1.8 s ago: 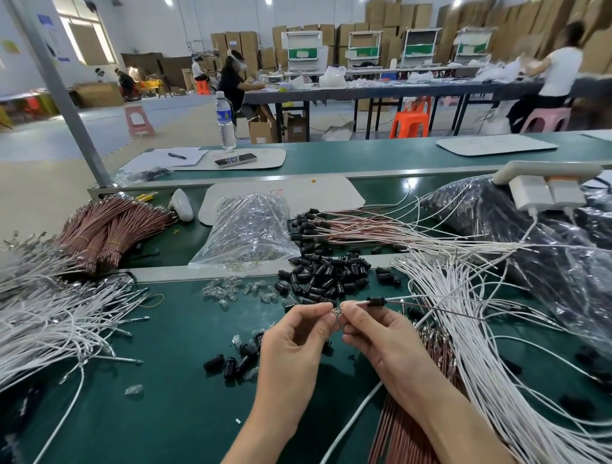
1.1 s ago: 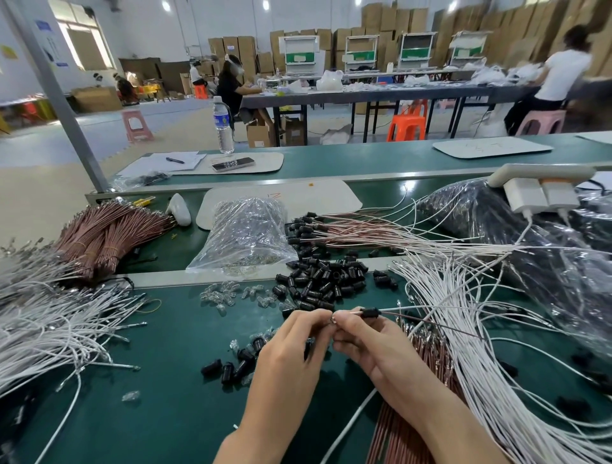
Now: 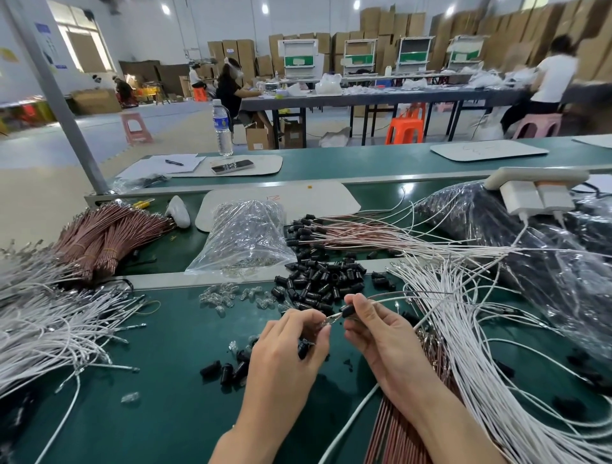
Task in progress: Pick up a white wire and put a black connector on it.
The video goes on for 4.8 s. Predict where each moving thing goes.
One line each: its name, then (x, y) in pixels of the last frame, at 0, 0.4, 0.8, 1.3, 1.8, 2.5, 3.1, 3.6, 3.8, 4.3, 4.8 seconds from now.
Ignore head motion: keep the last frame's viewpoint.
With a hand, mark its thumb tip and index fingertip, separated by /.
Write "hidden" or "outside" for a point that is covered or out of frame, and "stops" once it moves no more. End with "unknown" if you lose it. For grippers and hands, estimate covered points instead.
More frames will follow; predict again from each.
white and brown wire pair: (384, 297) (377, 293) (378, 298) (385, 303) (387, 308) (389, 306) (387, 310) (390, 308) (389, 308) (385, 312) (385, 314)
black connector: (348, 311) (335, 314) (332, 316) (332, 315) (332, 316) (333, 320) (321, 325) (318, 327) (322, 317) (303, 321) (304, 317)
left hand: (329, 334)/(327, 328) (327, 331)/(327, 325) (329, 329)/(326, 321) (324, 326)/(325, 315) (320, 327)/(324, 315) (322, 330)/(326, 316) (334, 329)/(330, 310) (330, 332)/(324, 320) (324, 323)/(318, 312) (316, 312)/(319, 313) (318, 310)/(305, 334)
right hand: (356, 300)/(339, 300) (344, 310)/(336, 285) (341, 316)/(328, 293) (344, 309)/(333, 302) (342, 312)/(337, 305) (343, 312)/(335, 303) (337, 312)/(324, 307) (337, 312)/(325, 314) (344, 306)/(331, 305) (334, 313)/(327, 301) (334, 318)/(323, 308)

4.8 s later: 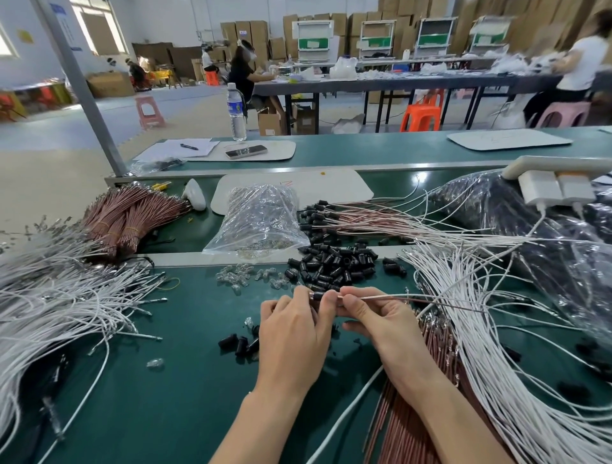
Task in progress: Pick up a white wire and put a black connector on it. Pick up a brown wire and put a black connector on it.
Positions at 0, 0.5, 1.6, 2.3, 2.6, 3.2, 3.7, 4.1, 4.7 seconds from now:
white and brown wire pair: (395, 297) (394, 295) (395, 305) (395, 306) (396, 307) (395, 302) (398, 303) (340, 273) (376, 210)
black connector: (317, 298) (314, 300) (315, 299) (313, 300) (315, 300) (319, 300) (313, 300) (250, 273) hidden
left hand: (331, 290)/(316, 314) (325, 294)/(319, 321) (323, 289)/(311, 318) (321, 292)/(316, 323) (324, 293)/(319, 321) (331, 294)/(323, 304) (326, 293)/(324, 312) (266, 271)/(272, 267) (298, 181)/(289, 193)
right hand: (346, 298)/(336, 290) (347, 297)/(335, 291) (338, 302)/(324, 297) (333, 305)/(320, 302) (333, 303)/(319, 300) (338, 294)/(323, 297) (334, 295)/(319, 297) (388, 281)/(375, 272) (408, 200)/(408, 216)

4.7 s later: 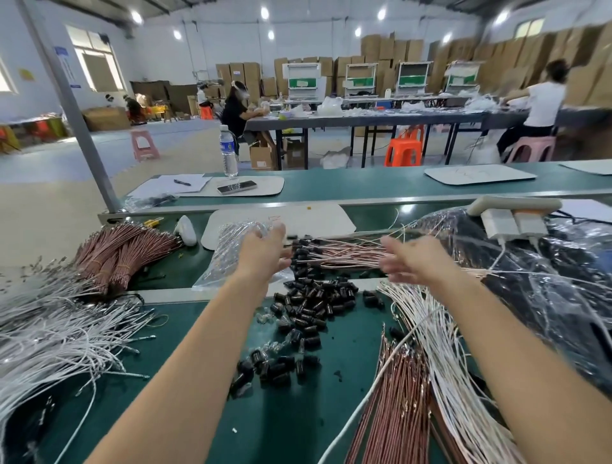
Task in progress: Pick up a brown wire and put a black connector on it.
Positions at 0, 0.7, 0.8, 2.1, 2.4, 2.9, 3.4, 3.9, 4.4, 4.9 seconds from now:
brown wire: hidden hidden hidden (311, 308) (275, 316) (265, 315) (276, 315) (285, 316) (316, 314) (425, 284)
black connector: hidden hidden hidden hidden (325, 321) (348, 310) (352, 309) (341, 312) (345, 309) (420, 296)
left hand: (282, 224)/(275, 233) (356, 385)/(338, 380) (376, 382)/(351, 382) (286, 309)/(290, 320) (240, 311)/(242, 311) (245, 315)/(247, 317) (256, 316)/(257, 316) (273, 319)/(272, 317) (283, 323)/(287, 320) (335, 332)/(342, 335)
right hand: (381, 239)/(382, 253) (392, 288)/(384, 274) (397, 293)/(388, 279) (358, 299)/(351, 288) (320, 321)/(316, 310) (352, 312)/(347, 303) (357, 312)/(353, 303) (347, 317)/(340, 304) (350, 315)/(347, 300) (422, 298)/(422, 284)

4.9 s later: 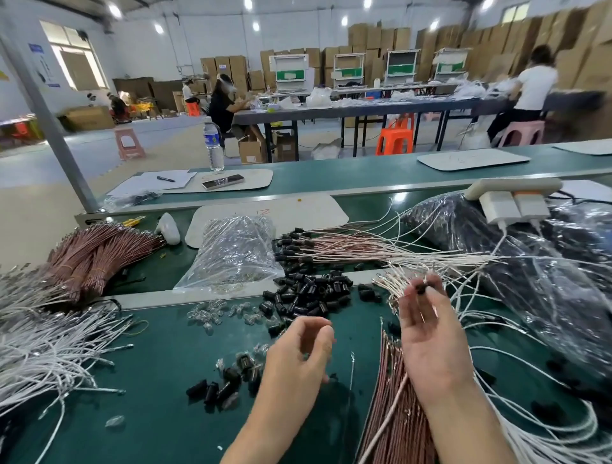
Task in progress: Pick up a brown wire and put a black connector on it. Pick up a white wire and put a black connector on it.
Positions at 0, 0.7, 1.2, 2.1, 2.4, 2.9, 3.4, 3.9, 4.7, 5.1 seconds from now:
brown wire: (426, 275) (458, 277) (462, 277) (408, 274) (395, 277) (388, 282) (377, 285) (375, 285) stops
black connector: (421, 288) (453, 287) (458, 285) (392, 294) (378, 303) (370, 302) (356, 306) (354, 305) (348, 308) (343, 311)
white wire: hidden hidden (407, 283) (239, 350) (232, 352) (234, 361) (242, 365) (241, 367) (245, 370) (243, 373)
left hand: (329, 331)/(337, 335) (402, 311)/(400, 318) (401, 279)/(401, 294) (201, 316)/(179, 305) (297, 348)/(298, 332) (288, 345)/(291, 330) (301, 351)/(303, 344) stops
right hand: (423, 289)/(423, 275) (455, 289)/(451, 271) (457, 286)/(449, 266) (391, 298)/(384, 278) (380, 304)/(372, 287) (372, 305)/(364, 287) (356, 310)/(349, 290) (356, 310)/(347, 290) (350, 313)/(342, 293) (345, 316)/(337, 296)

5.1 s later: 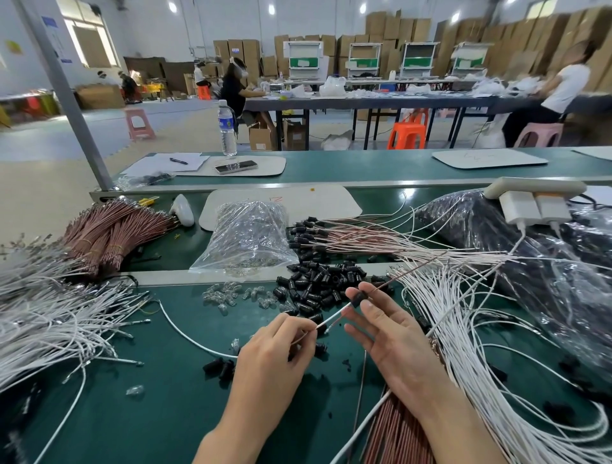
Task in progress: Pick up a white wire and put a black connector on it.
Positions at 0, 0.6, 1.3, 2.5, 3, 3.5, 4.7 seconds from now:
white wire: (258, 353) (258, 351) (271, 345) (307, 320) (319, 313) (323, 314) (338, 306)
left hand: (312, 339)/(316, 333) (314, 336)/(317, 331) (316, 336)/(317, 331) (301, 328)/(301, 324) (299, 327)/(300, 323) (304, 329)/(306, 328) (303, 336)/(306, 336)
right hand: (361, 305)/(353, 284) (352, 308)/(342, 288) (353, 310)/(342, 291) (368, 303)/(360, 282) (369, 302)/(360, 282) (358, 306)/(349, 286) (364, 303)/(357, 283)

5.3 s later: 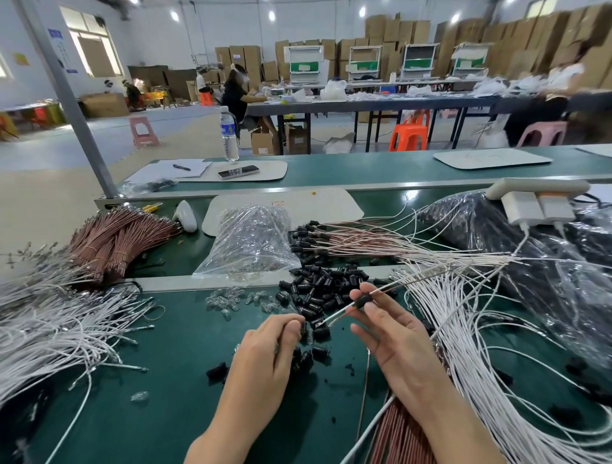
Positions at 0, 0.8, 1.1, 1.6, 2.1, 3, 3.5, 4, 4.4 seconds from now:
brown wire: (386, 290) (376, 292) (377, 290) (375, 288) (375, 299) (379, 300) (381, 299) (382, 308) (387, 309)
black connector: (362, 300) (347, 308) (346, 310) (343, 312) (344, 314) (348, 314) (347, 314) (351, 318) (357, 315)
white wire: (368, 295) (361, 296) (362, 292) (361, 292) (361, 293) (366, 295) (366, 297) (372, 299) (380, 301)
left hand: (294, 326)/(308, 323) (310, 335)/(314, 338) (310, 337)/(314, 349) (307, 337)/(311, 353) (306, 337)/(308, 355) (312, 336)/(317, 346) (311, 336)/(314, 350) (312, 337)/(316, 347) (313, 335)/(319, 339)
right hand: (365, 308)/(357, 288) (352, 312)/(342, 290) (350, 311)/(342, 292) (344, 314)/(337, 298) (332, 323)/(325, 301) (328, 320)/(329, 299) (327, 322)/(329, 298) (319, 330)/(308, 332) (325, 321)/(315, 324)

